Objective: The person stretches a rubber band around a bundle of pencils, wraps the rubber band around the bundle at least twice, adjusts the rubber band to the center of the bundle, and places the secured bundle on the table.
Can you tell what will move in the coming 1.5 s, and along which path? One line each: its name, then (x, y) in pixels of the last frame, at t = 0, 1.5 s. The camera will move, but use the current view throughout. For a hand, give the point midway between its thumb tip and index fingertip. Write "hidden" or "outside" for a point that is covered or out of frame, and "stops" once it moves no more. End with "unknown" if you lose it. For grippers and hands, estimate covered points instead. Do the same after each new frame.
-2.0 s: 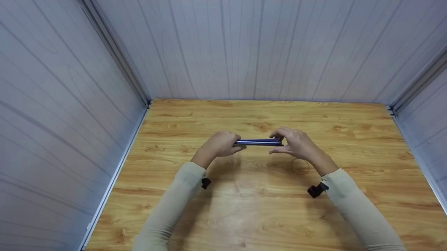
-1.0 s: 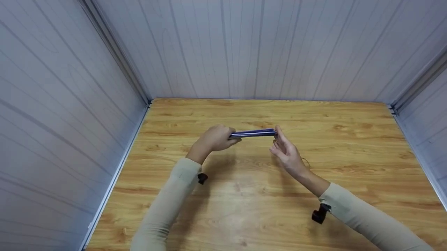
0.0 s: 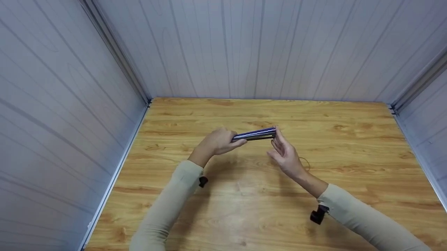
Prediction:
right hand: (270, 137) (287, 153)

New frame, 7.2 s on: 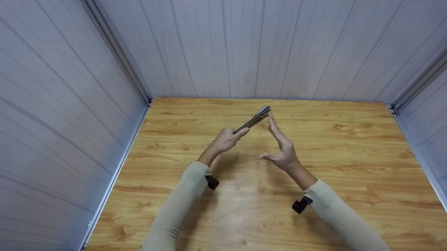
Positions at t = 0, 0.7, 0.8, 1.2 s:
bundle of dark blue pencils: (248, 124) (252, 130) (251, 133) (251, 138)
thin tan rubber band: (263, 136) (277, 130) (278, 130) (272, 133)
right hand: (263, 135) (274, 122) (271, 123) (263, 128)

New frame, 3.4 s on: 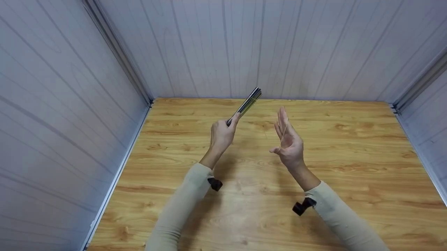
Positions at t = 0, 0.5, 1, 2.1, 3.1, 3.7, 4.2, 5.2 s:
bundle of dark blue pencils: (240, 112) (245, 117) (248, 132) (250, 134) (254, 135) (261, 137) stops
thin tan rubber band: (270, 124) (275, 125) (273, 134) (269, 135) (270, 135) (274, 136) (278, 135) (274, 133)
left hand: (232, 121) (235, 125) (236, 135) (236, 136) (240, 138) (249, 137) (250, 135) (247, 134)
right hand: (276, 127) (284, 120) (271, 130) (272, 135) stops

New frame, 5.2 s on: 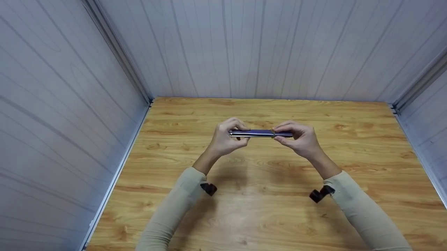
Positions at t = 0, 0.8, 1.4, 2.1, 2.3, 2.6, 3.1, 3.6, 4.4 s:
thin tan rubber band: (274, 133) (272, 134) (273, 135) (270, 137) (270, 136) (272, 135) (269, 135) (268, 137) (263, 133)

